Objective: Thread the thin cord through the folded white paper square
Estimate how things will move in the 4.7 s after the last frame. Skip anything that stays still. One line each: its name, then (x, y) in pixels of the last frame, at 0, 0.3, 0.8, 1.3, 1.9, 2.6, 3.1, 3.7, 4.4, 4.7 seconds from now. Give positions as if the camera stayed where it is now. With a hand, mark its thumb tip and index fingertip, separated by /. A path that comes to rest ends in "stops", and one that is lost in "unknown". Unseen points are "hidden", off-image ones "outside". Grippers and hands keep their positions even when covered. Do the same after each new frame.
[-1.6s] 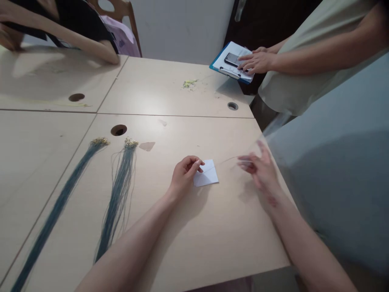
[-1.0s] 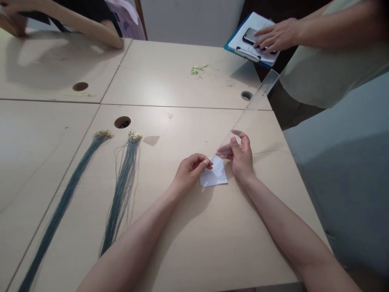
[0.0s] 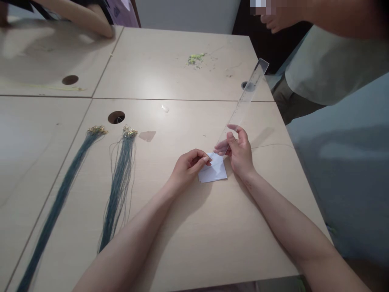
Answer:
clear plastic ruler: (240, 108) (240, 108) (238, 107) (236, 107) (232, 109) (231, 109) (231, 109) (230, 110) (229, 109) (226, 108)
left hand: (208, 158)/(210, 161) (209, 159)/(210, 161) (210, 161)/(211, 163) (210, 161)/(211, 165) (210, 163)/(210, 166) (209, 164)/(211, 167) stops
right hand: (232, 132)/(229, 128) (232, 132)/(229, 128) (232, 132)/(228, 127) (230, 133)/(226, 127) (228, 134)/(224, 128) (227, 134)/(222, 127) stops

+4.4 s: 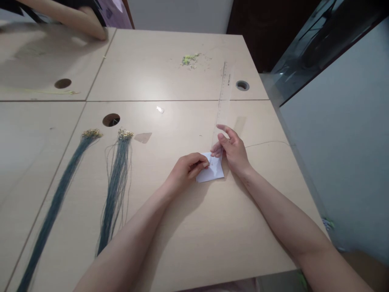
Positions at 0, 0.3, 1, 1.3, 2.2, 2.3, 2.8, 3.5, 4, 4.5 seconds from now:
clear plastic ruler: (223, 109) (220, 108) (216, 108) (215, 108) (215, 109) (215, 109) (215, 108) (210, 109) stops

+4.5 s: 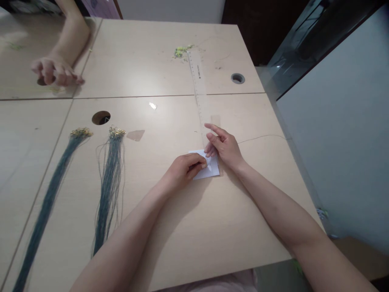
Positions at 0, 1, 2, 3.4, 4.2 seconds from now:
clear plastic ruler: (202, 104) (202, 104) (241, 91) (215, 110) (215, 110)
single thin cord: (244, 140) (244, 140) hidden (245, 146) (238, 146)
left hand: (203, 165)/(205, 170) (203, 165)/(205, 170) (198, 157)/(201, 159) (192, 151)/(196, 152) (197, 157)/(200, 158)
right hand: (209, 134)/(204, 125) (209, 134)/(204, 125) (232, 118)/(231, 114) (208, 129)/(208, 132) (203, 154)/(202, 155)

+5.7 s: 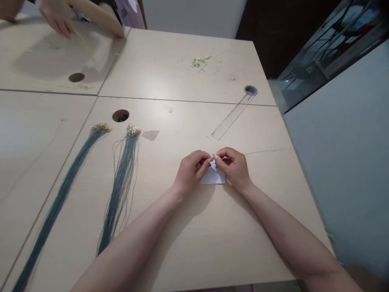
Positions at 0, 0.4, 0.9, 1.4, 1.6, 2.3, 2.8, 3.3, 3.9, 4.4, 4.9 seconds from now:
single thin cord: (251, 152) (251, 153) (250, 153) (249, 153) (249, 153) (249, 153) (249, 153) (250, 153) (250, 153) (258, 156) (261, 167)
left hand: (210, 160)/(211, 163) (208, 159)/(210, 160) (210, 159)/(211, 161) (209, 159)/(210, 162) (209, 159)/(210, 162) (209, 159)/(210, 162) (209, 159)/(210, 161) (209, 158)/(210, 160) (210, 159)/(212, 159) (204, 155)/(208, 152) (204, 165)/(212, 158)
right hand: (216, 158)/(214, 160) (216, 157)/(213, 156) (214, 159)/(214, 161) (213, 158)/(213, 160) (213, 158)/(213, 160) (213, 159)/(213, 160) (213, 158)/(213, 159) (213, 159)/(213, 159) (214, 159)/(214, 160) (218, 160)/(218, 162) (276, 223)/(273, 223)

